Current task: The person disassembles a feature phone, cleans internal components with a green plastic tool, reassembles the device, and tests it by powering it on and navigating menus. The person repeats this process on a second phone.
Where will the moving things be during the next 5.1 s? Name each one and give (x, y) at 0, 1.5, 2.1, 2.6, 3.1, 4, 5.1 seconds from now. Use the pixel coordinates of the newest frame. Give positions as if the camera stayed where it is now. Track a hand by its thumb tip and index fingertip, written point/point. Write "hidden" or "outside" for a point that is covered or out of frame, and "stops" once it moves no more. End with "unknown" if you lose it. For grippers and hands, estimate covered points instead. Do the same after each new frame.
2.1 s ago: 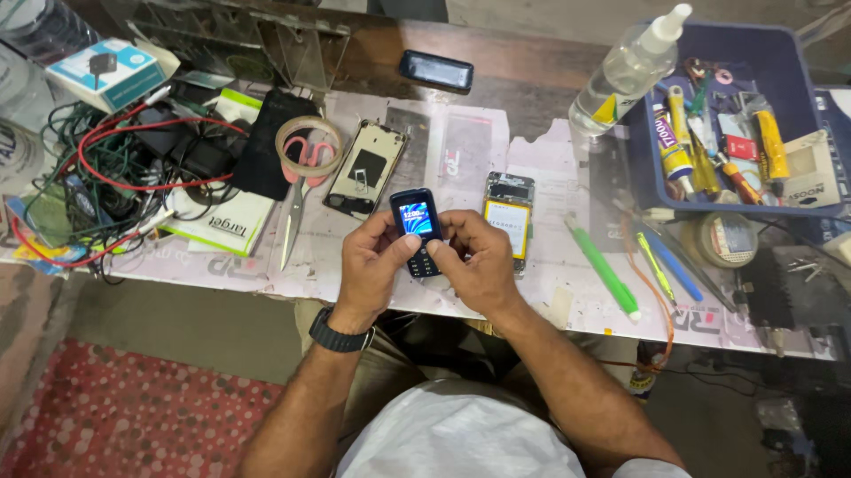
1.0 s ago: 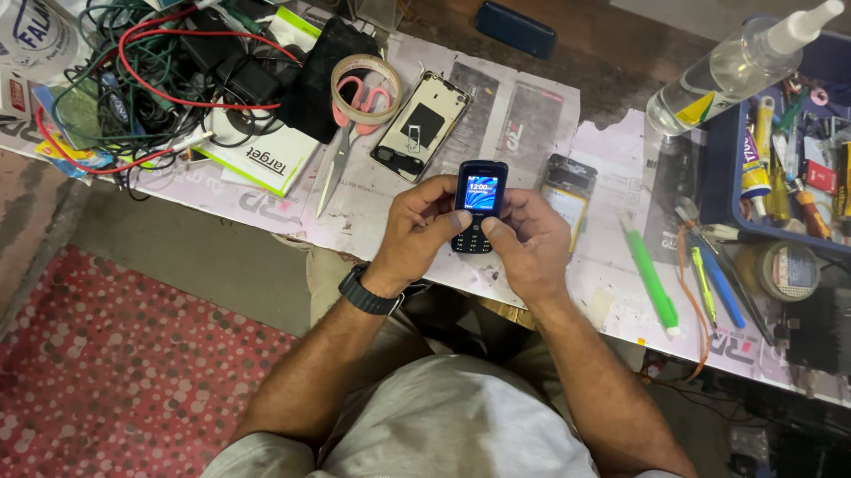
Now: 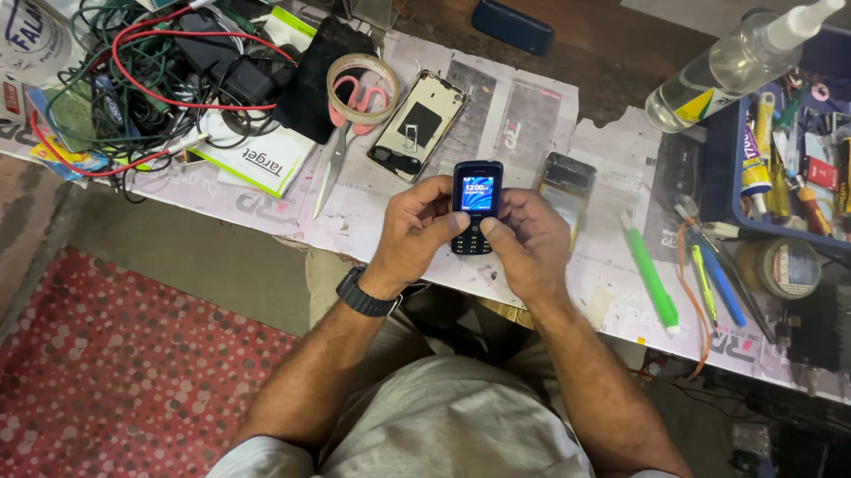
black keypad feature phone: (475, 207) (475, 208) (476, 207) (476, 207) (477, 208) (474, 208) (405, 171)
left hand: (464, 221)/(471, 194) (464, 222)/(471, 193) (465, 222)/(472, 193) (466, 221)/(472, 193) (465, 223)/(473, 193) (466, 222)/(472, 191) (416, 182)/(431, 147)
right hand: (489, 223)/(491, 200) (490, 222)/(491, 202) (489, 221)/(492, 200) (490, 223)/(492, 200) (491, 223)/(493, 200) (490, 223)/(492, 200) (544, 55)/(557, 7)

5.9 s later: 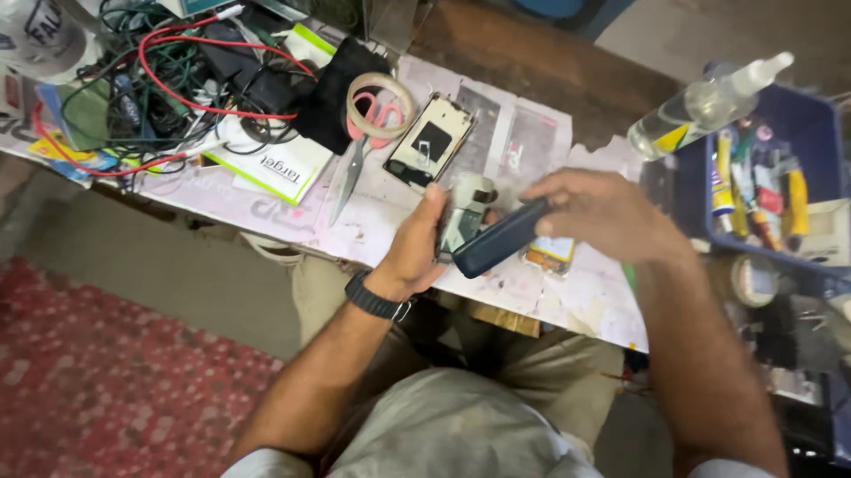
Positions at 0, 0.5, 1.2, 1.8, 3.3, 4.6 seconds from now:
black keypad feature phone: (464, 215) (459, 224) (456, 222) (459, 216) (506, 241) (480, 251)
dark blue phone back cover: (503, 238) (464, 218) (516, 217) (506, 211) (514, 233) hidden
left hand: (430, 186)/(488, 200) (472, 226)/(483, 192) (414, 181)/(484, 196) (479, 238)/(487, 201) (485, 244)/(487, 219) (455, 214)/(480, 201)
right hand: (537, 229)/(521, 197) (466, 269)/(481, 193) (492, 267)/(545, 169) (476, 263)/(527, 186) (525, 257)/(531, 234) (518, 250)/(483, 249)

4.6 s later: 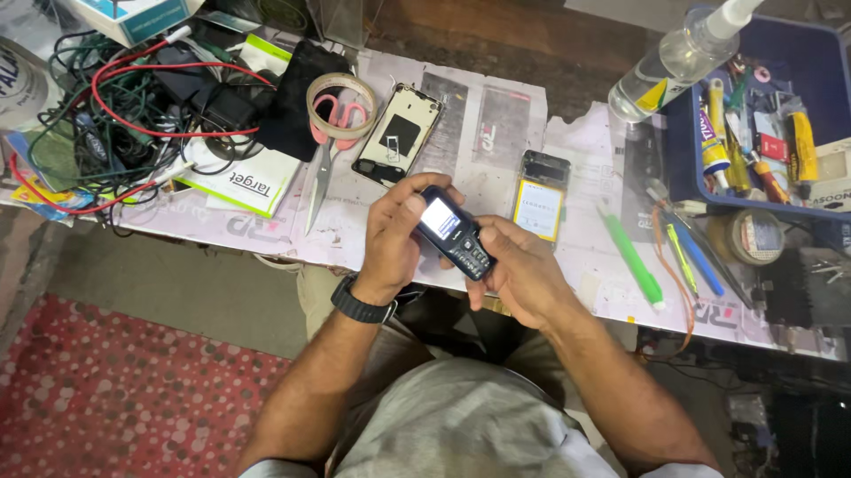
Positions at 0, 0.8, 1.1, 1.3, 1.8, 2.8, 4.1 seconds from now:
black keypad feature phone: (452, 232) (465, 225) (465, 213) (469, 213) stops
left hand: (418, 199)/(444, 182) (426, 205)/(442, 177) (439, 212)/(443, 178) (441, 211)/(443, 177) (444, 209)/(451, 182) (457, 224)/(455, 186) (458, 226)/(459, 186)
right hand: (491, 227)/(460, 229) (489, 245)/(464, 237) (489, 239)/(462, 226) (487, 239)/(463, 224) (484, 242)/(463, 222) (474, 247)/(465, 221) (472, 246)/(463, 221)

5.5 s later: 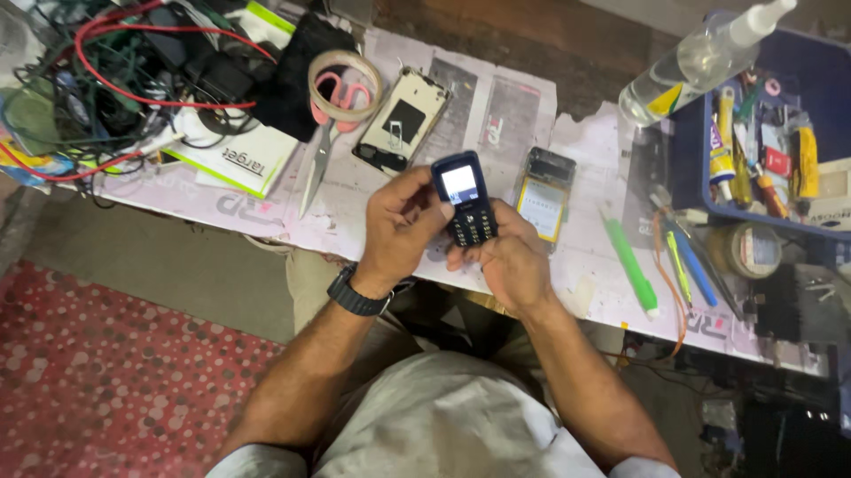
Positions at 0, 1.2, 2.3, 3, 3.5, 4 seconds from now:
right hand: (488, 251)/(463, 216) (479, 255)/(458, 217) (474, 242)/(458, 217) stops

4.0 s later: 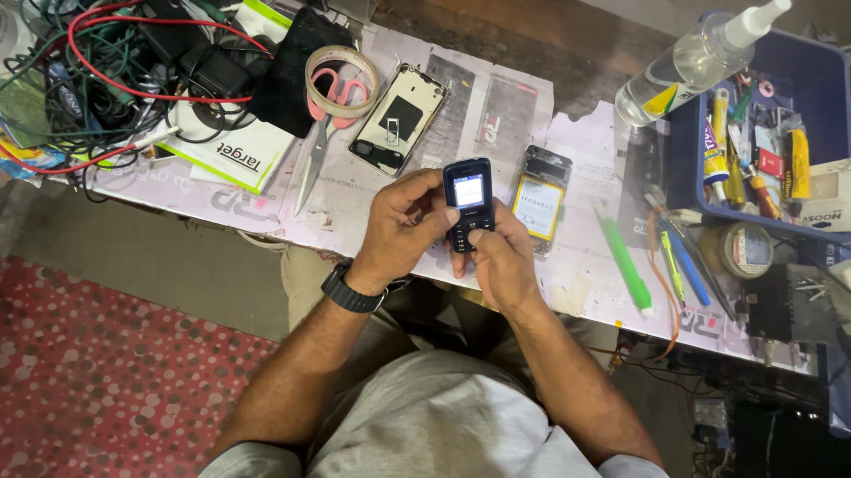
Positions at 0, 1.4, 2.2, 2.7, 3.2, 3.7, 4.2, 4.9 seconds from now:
left hand: (454, 215)/(459, 178) (455, 216)/(460, 179) (454, 215)/(459, 178) (454, 216)/(458, 178) (451, 213)/(455, 177) (450, 216)/(455, 178) (451, 216)/(456, 178) (427, 199)/(447, 169)
right hand: (476, 233)/(460, 211) (476, 231)/(459, 209) (475, 232)/(459, 211) (476, 232)/(461, 210) (634, 307)/(652, 268) (649, 340)/(665, 316) (658, 341)/(671, 321) (490, 223)/(477, 191)

